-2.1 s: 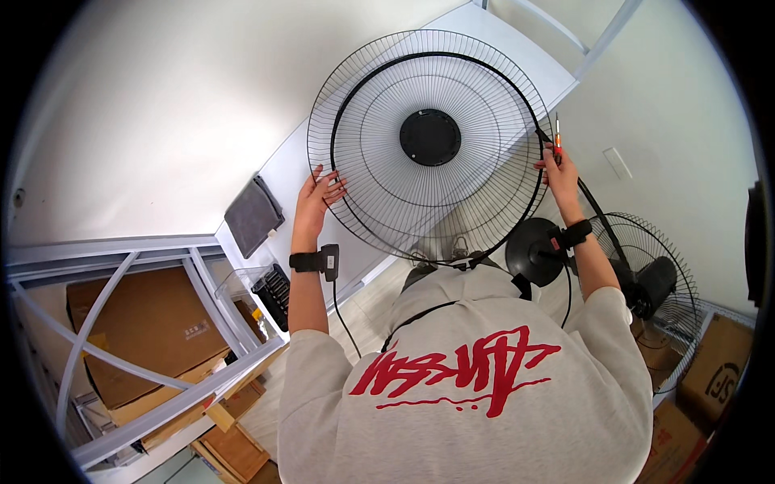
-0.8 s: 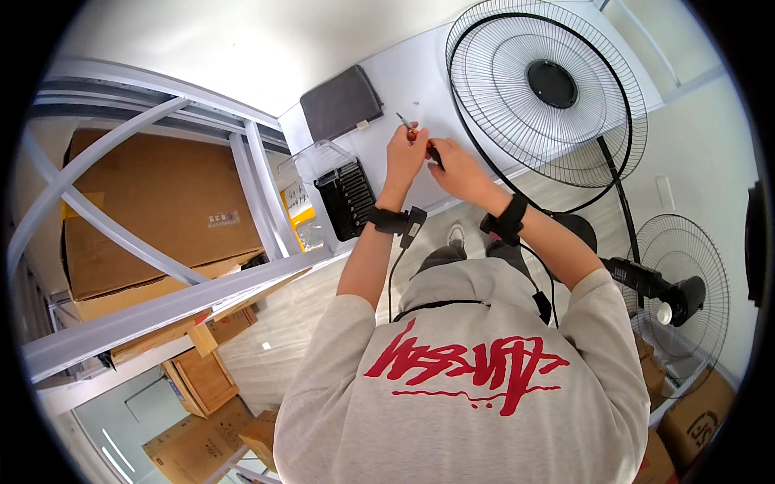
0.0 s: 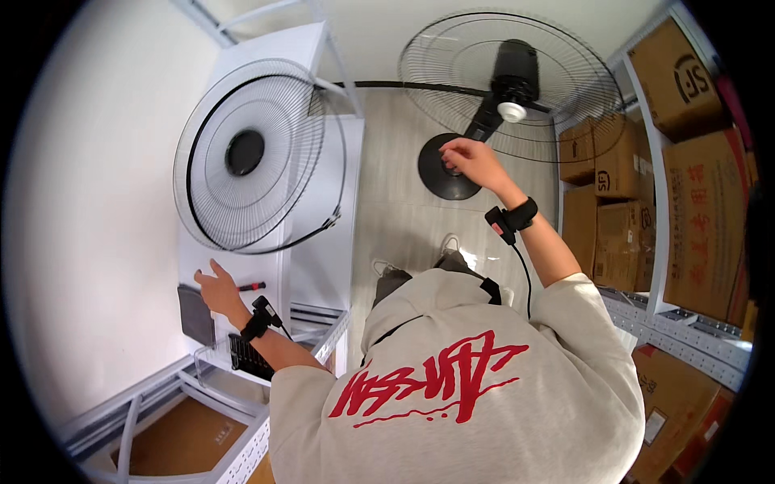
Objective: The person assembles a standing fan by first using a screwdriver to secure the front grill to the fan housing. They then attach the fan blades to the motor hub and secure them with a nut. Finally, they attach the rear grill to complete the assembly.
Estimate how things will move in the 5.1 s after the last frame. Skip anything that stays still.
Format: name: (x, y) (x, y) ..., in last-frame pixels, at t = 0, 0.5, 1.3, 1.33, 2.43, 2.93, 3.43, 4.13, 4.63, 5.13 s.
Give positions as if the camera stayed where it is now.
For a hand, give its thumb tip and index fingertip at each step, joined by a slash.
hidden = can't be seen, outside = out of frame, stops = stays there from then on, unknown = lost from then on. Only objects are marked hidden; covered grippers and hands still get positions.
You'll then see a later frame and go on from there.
left hand: (215, 260)/(200, 271) (467, 130)/(466, 115) (494, 114)/(498, 109) (495, 114)/(500, 109) (482, 116)/(491, 105) (486, 120)/(492, 102) (496, 108)/(502, 113) (499, 104)/(503, 110) (506, 111)/(500, 110) (503, 110)/(497, 108)
right hand: (447, 154)/(443, 152) (526, 108)/(503, 118) (504, 112)/(507, 122) (504, 112)/(508, 122) (505, 118)/(519, 112) (511, 129)/(524, 112) (509, 137)/(520, 114) (512, 138)/(520, 117) (504, 128)/(521, 116) (501, 123)/(519, 116)

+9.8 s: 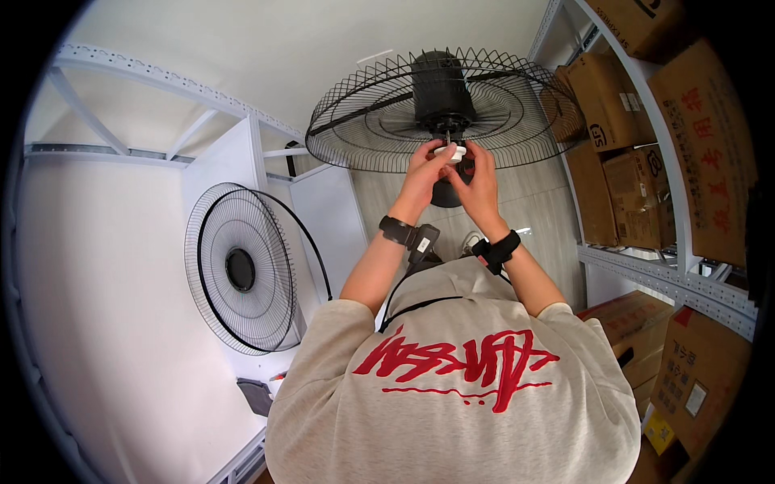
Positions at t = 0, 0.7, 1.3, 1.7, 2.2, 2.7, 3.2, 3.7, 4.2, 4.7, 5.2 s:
left hand: (446, 144)/(449, 144) (429, 146)/(430, 141) (429, 148)/(432, 143) (426, 144)/(440, 146) (427, 145)/(440, 146) (428, 145)/(439, 143) (428, 149)/(437, 146) (428, 144)/(435, 143) (432, 141)/(439, 142) (432, 137)/(439, 139) (428, 135)/(436, 140)

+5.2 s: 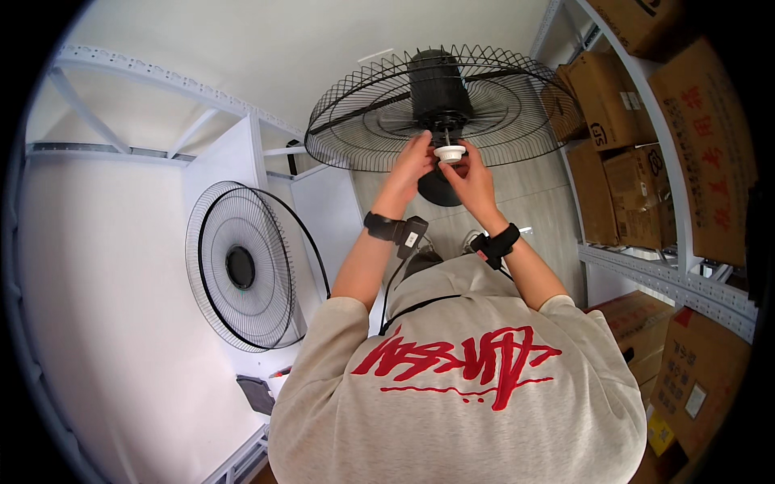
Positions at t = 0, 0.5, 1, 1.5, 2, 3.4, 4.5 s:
left hand: (427, 133)/(435, 138) (426, 133)/(434, 137) (428, 138)/(431, 136) (434, 144)/(437, 140) (436, 146)/(438, 140) (439, 138)/(450, 144) (439, 137)/(449, 142)

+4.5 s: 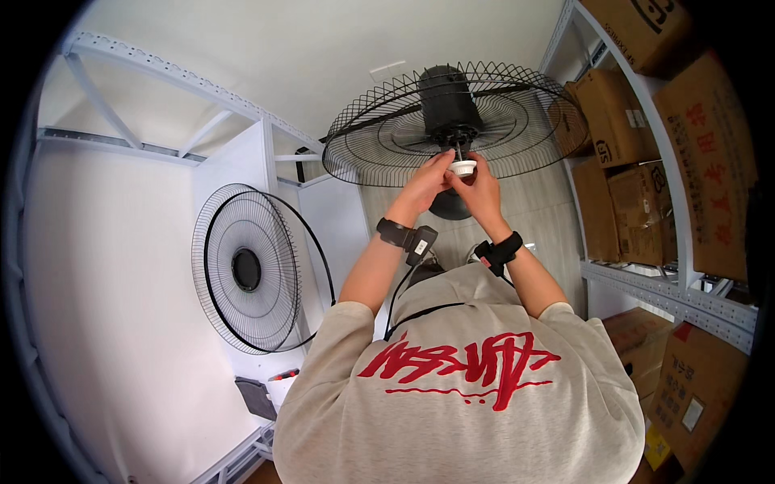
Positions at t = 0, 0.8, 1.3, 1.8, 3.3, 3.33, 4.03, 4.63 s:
left hand: (449, 152)/(458, 156) (440, 148)/(443, 153) (446, 154)/(449, 157) (457, 161)/(461, 158) (439, 168)/(433, 156) (439, 168)/(433, 155) (440, 154)/(443, 155) (435, 153)/(439, 153)
right hand: (448, 174)/(471, 154) (451, 174)/(473, 156) (453, 174)/(474, 157) (454, 174)/(474, 159) (449, 185)/(461, 159) stops

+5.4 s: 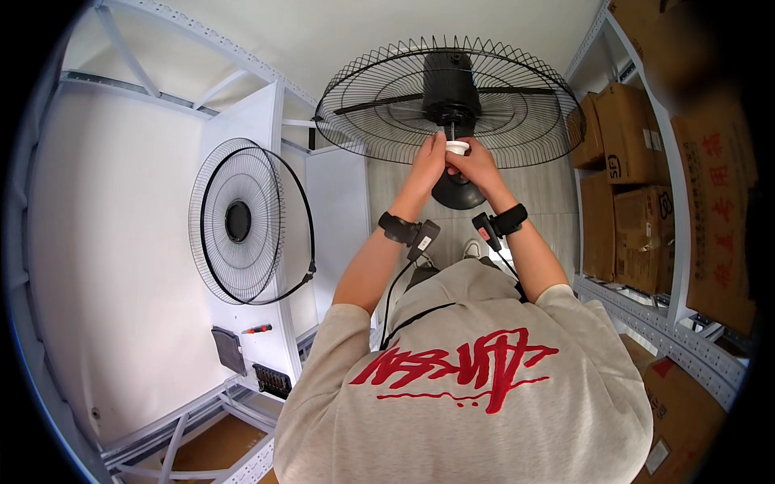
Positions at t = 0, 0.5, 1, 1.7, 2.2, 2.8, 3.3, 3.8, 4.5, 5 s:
left hand: (440, 133)/(449, 141) (431, 132)/(436, 134) (438, 133)/(443, 139) (437, 138)/(440, 136) (426, 134)/(431, 132) (431, 129)/(437, 129) stops

